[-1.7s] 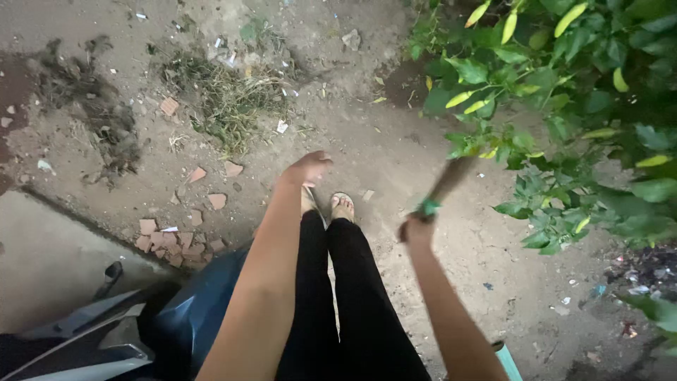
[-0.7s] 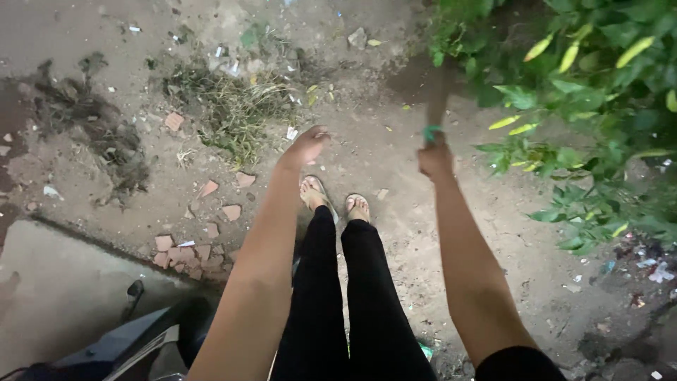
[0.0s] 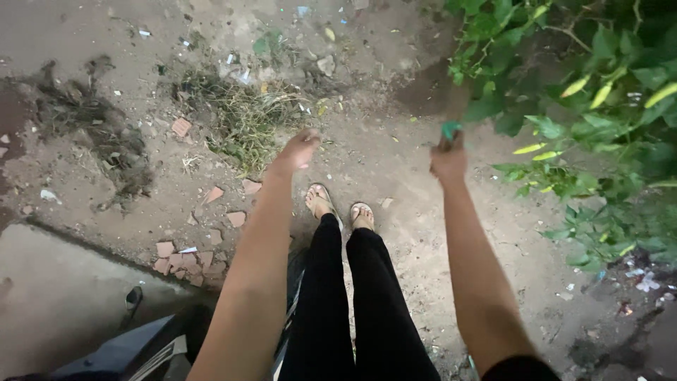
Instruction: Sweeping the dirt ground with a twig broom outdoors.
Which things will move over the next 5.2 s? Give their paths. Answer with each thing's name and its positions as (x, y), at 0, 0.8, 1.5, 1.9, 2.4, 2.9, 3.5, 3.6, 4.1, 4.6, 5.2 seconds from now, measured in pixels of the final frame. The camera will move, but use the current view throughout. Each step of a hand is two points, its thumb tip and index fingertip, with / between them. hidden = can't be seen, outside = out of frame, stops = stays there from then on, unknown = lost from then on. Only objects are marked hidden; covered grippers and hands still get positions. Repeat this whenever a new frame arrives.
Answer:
twig broom with green tie: (453, 111) (429, 114) (392, 167) (427, 175) (392, 176) (362, 149) outside outside outside outside outside
left hand: (320, 139)/(317, 132) (327, 128)/(328, 120) (326, 127)/(325, 117) (320, 129)/(319, 118) (306, 136)/(304, 127) (284, 125)/(283, 116) (328, 5)/(329, 6) outside outside outside outside
right hand: (434, 148)/(451, 127) (411, 172)/(430, 148) (386, 221)/(398, 196) (405, 230)/(418, 214) (386, 235)/(405, 211) (380, 223)/(395, 184) (424, 68)/(438, 40) (443, 9)/outside outside outside outside

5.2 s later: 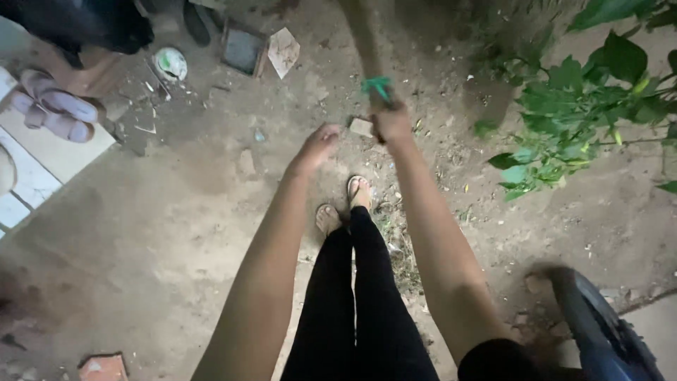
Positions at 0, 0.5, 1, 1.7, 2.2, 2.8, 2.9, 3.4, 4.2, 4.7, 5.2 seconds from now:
twig broom with green tie: (368, 58) (391, 91) (443, 124) (455, 143) (447, 248) (450, 301) (439, 298) (435, 264) (358, 286) (379, 377) (397, 374)
left hand: (338, 136)/(339, 131) (344, 128)/(346, 121) (349, 136)/(352, 129) (385, 165)/(390, 157) (404, 202)/(405, 196) (393, 224)/(388, 212) (390, 226)/(385, 214) (375, 225)/(368, 217) (321, 268)/(321, 261) (338, 286)/(338, 277) (354, 299)/(351, 291)
right hand: (373, 110)/(370, 110) (393, 163)/(399, 148) (426, 165)/(425, 168) (430, 174)/(433, 169) (405, 278)/(408, 271) (415, 333)/(417, 322) (403, 339)/(413, 320) (413, 289)/(412, 294) (340, 316)/(341, 310) outside outside

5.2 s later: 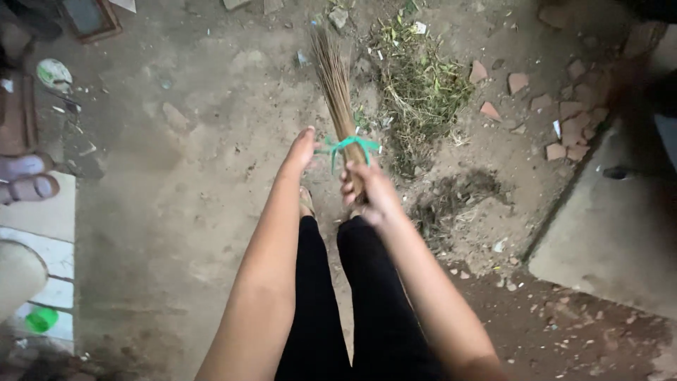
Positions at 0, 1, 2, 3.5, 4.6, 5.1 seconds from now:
twig broom with green tie: (341, 111) outside outside (450, 57) (520, 240) (546, 289)
left hand: (312, 127)/(315, 131) (283, 60)/(286, 66) (348, 31)/(350, 37) (349, 104)/(347, 107) (384, 193)/(382, 188) (418, 214)/(414, 209)
right hand: (350, 163)/(350, 146) (363, 18)/outside outside (469, 112)/(466, 92) (557, 320)/(556, 270) (523, 307)/(525, 308)

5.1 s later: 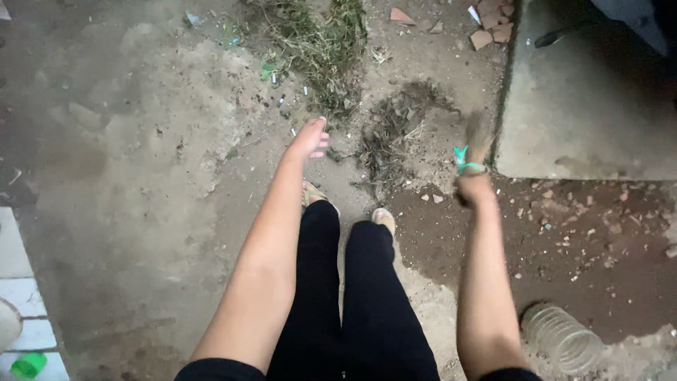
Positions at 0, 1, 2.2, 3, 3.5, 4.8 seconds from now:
twig broom with green tie: (473, 150) (450, 190) (413, 226) (428, 168) (495, 211) (442, 193)
clump of dark dried weeds: (394, 129) (388, 140) (358, 143) (336, 105) stops
left hand: (322, 118)/(323, 120) (390, 186)/(388, 186) (386, 259)/(382, 251) (366, 247)/(362, 239) (405, 223)/(402, 220) (458, 284)/(461, 272)
right hand: (457, 179)/(460, 181) (454, 219)/(454, 218) (439, 251)/(438, 251) (460, 189)/(456, 184) (567, 236)/(549, 203) (483, 202)/(486, 202)

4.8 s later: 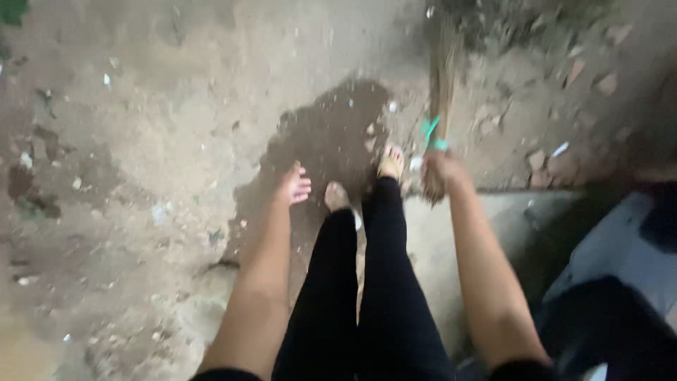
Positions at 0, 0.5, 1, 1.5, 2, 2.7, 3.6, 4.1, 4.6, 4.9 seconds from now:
twig broom with green tie: (439, 106) (405, 72) outside outside outside outside outside outside outside outside
left hand: (299, 162)/(307, 170) (353, 104)/(354, 114) (340, 15)/(344, 29) outside outside outside outside outside outside outside
right hand: (425, 158)/(425, 162) (421, 116)/(424, 125) (352, 42)/(350, 41) outside outside outside outside outside outside outside

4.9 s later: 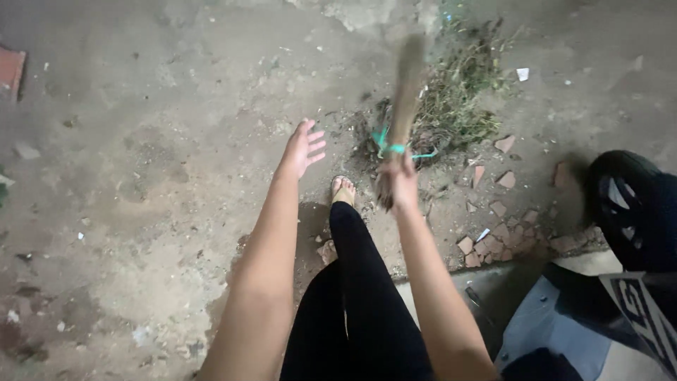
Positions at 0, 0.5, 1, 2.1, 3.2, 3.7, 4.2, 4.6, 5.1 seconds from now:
twig broom with green tie: (402, 116) (380, 211) (408, 233) (503, 297) (393, 300) (447, 245) (409, 250) (436, 249) (466, 227)
left hand: (305, 122)/(313, 122) (309, 203)/(311, 196) (350, 212)/(349, 206) (380, 219)/(380, 215) (365, 228)/(369, 226) (362, 219)/(366, 218) (359, 203)/(363, 202) (382, 210)/(381, 210) (407, 209)/(405, 210)
right hand: (389, 161)/(404, 144) (401, 228)/(389, 239) (430, 281)/(425, 266) (529, 342)/(524, 306) (401, 306)/(395, 308) (441, 283)/(440, 267) (418, 266)/(417, 268) (460, 292)/(453, 271) (488, 265)/(480, 230)

